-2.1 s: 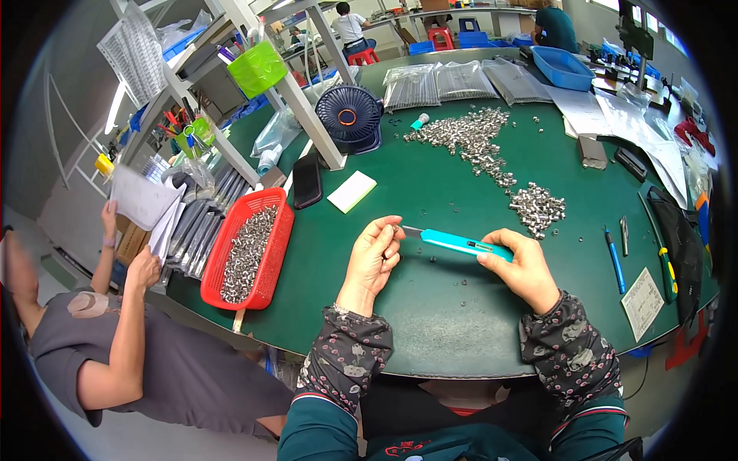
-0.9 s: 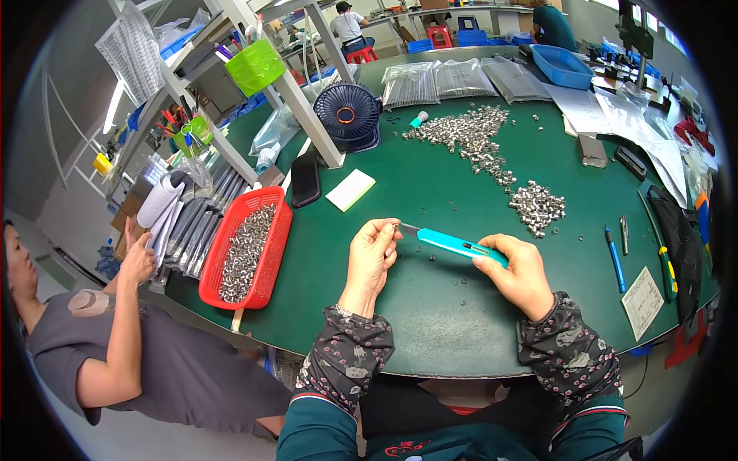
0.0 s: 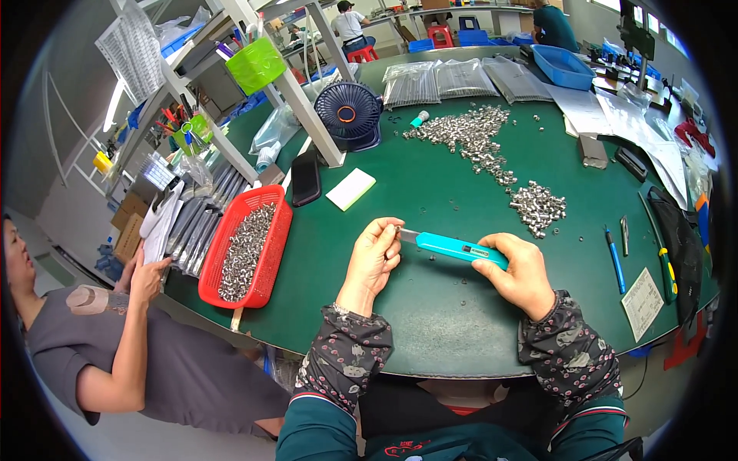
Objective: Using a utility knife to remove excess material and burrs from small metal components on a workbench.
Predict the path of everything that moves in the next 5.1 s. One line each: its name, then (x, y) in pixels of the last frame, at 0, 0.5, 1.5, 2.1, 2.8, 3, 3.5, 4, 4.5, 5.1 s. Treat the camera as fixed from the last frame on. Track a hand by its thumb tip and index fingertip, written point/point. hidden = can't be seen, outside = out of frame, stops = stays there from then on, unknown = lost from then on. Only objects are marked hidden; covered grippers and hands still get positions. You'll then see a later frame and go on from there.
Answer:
teal utility knife: (454, 248) (456, 249) (459, 241) (459, 242) (459, 243) (457, 246) (457, 249) (467, 226) (459, 232) (469, 218)
left hand: (390, 225)/(399, 224) (393, 227)/(403, 230) (389, 224)/(395, 221) (398, 228)/(401, 221) (394, 227)/(400, 222) (394, 227)/(400, 223) (391, 224)/(399, 230) (390, 224)/(398, 230) (255, 195)/(254, 193) (385, 205)/(398, 209)

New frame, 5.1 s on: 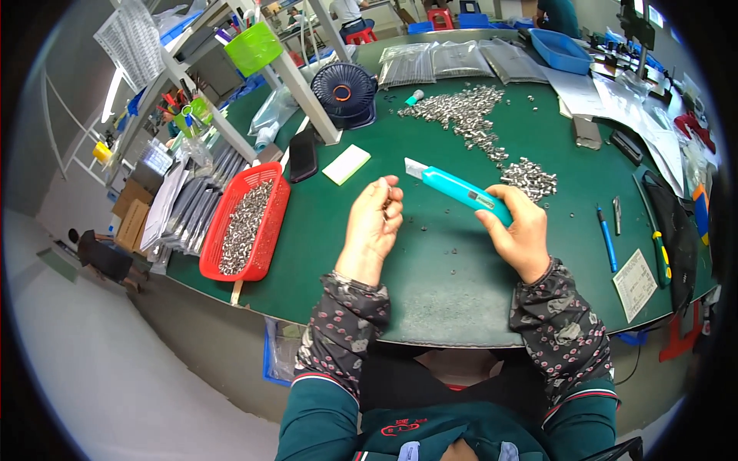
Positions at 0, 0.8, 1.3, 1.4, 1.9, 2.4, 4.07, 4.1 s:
teal utility knife: (460, 191) (451, 219) (451, 217) (452, 211) (455, 212) (453, 220) (451, 207) (455, 199)
small metal component: (389, 187) (397, 199) stops
left hand: (380, 179)/(392, 184) (390, 196)/(399, 195) (388, 194)/(399, 202) (388, 195)/(400, 205) (385, 194)/(397, 195) stops
right hand: (483, 214)/(492, 195) (473, 233)/(477, 222) (474, 233)/(481, 215) (475, 229)/(483, 210) (475, 230)/(481, 216) (474, 236)/(479, 221) (478, 224)/(488, 206) (479, 221)/(489, 203)

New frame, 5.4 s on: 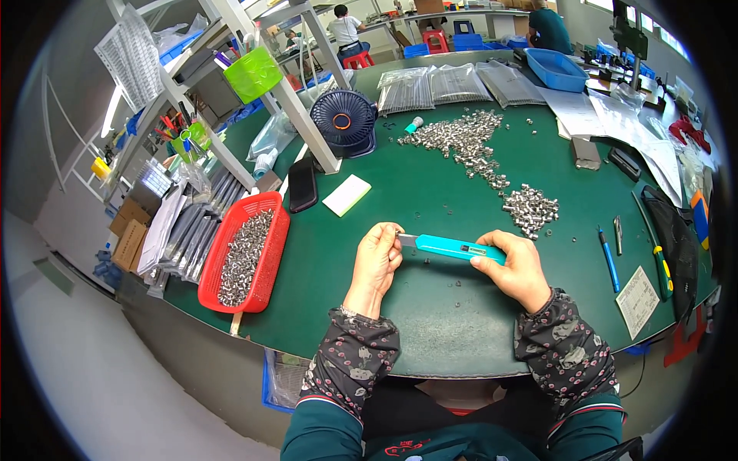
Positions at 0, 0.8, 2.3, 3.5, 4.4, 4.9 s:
teal utility knife: (453, 248) (453, 250) (463, 238) (460, 242) (474, 227) (473, 205)
small metal component: (398, 234) (397, 238) (400, 233) (402, 235) (397, 227) (282, 217)
left hand: (388, 224)/(397, 231) (391, 223)/(397, 240) (391, 224)/(399, 239) (396, 229)/(401, 228) (389, 225)/(396, 227) (279, 217)/(281, 217)
right hand: (475, 263)/(482, 245) (477, 262)/(484, 245) (494, 250)/(503, 231) (486, 252)/(493, 244) (502, 243)/(505, 229) (504, 230)/(510, 219)

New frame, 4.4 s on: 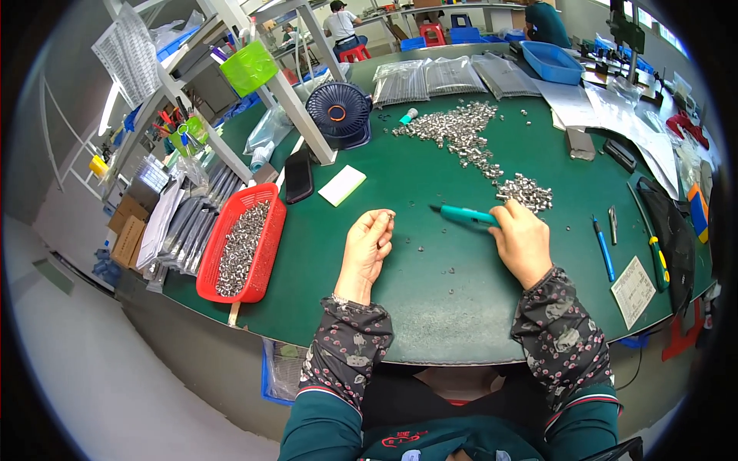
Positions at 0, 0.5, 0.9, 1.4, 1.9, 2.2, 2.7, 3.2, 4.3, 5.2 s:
teal utility knife: (467, 216) (466, 193) (471, 191) (464, 197) (454, 217) (447, 235) stops
small metal component: (391, 216) (279, 207) hidden hidden hidden hidden hidden hidden hidden hidden
small metal component: hidden hidden hidden (376, 218) (386, 220) (388, 219) (392, 225) (391, 230) (385, 220) (393, 225)
left hand: (384, 214)/(390, 216) (275, 207)/(277, 207) (234, 228)/(229, 215) (368, 201)/(383, 205) (379, 218)/(386, 215) (379, 219)/(388, 215) (383, 220)/(393, 221) (382, 218)/(393, 229) (380, 220)/(387, 213) (386, 223)/(393, 222)
right hand: (496, 231)/(499, 217) (497, 218)/(502, 207) (500, 215)/(504, 202) (492, 220)/(499, 209) (474, 238)/(489, 233) (467, 252)/(478, 251) (466, 252)/(475, 253) (470, 249)/(480, 240) (473, 244)/(487, 236) (469, 246)/(482, 239)

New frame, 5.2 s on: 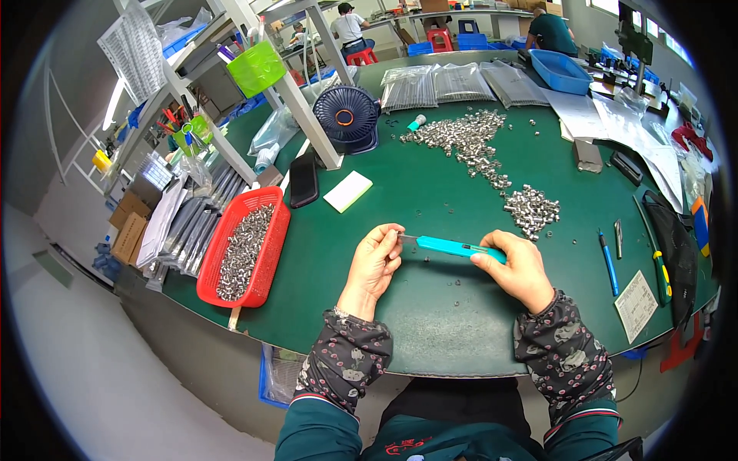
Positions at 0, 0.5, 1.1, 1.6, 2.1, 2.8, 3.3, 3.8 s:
small metal component: (399, 234) (399, 236) (396, 239) (394, 244) (399, 260) (401, 244) (396, 232) (399, 237)
left hand: (392, 232)/(399, 231) (393, 231)/(400, 234) (388, 227)/(398, 239) (391, 229)/(394, 249) (403, 245)/(395, 265) (399, 234)/(399, 252) (389, 233)/(391, 227) (394, 236)/(398, 233)
right hand: (476, 258)/(488, 251) (477, 258)/(490, 246) (478, 259)/(491, 244) (478, 261)/(491, 243) (489, 257)/(498, 235) (494, 251)/(501, 230) (482, 255)/(491, 243) (482, 255)/(493, 239)

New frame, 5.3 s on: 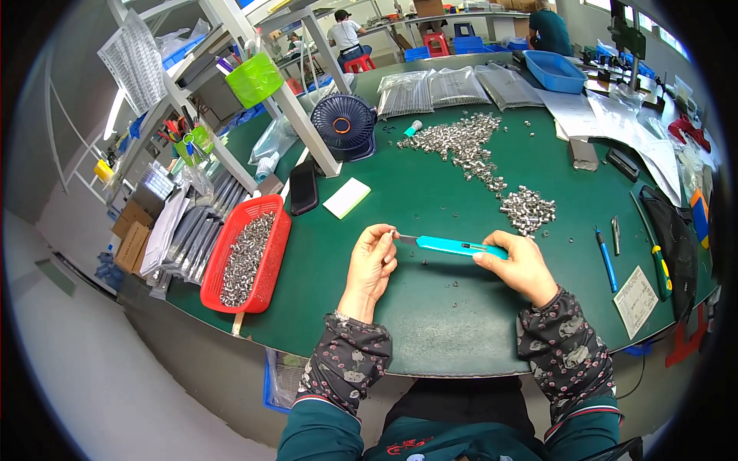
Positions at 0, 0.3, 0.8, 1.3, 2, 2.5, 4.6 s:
right hand: (478, 259)/(487, 251) (475, 261)/(482, 258) (478, 256)/(490, 240) (481, 253)/(495, 237) (477, 259)/(487, 247) (476, 260)/(485, 256) (475, 264)/(487, 255)

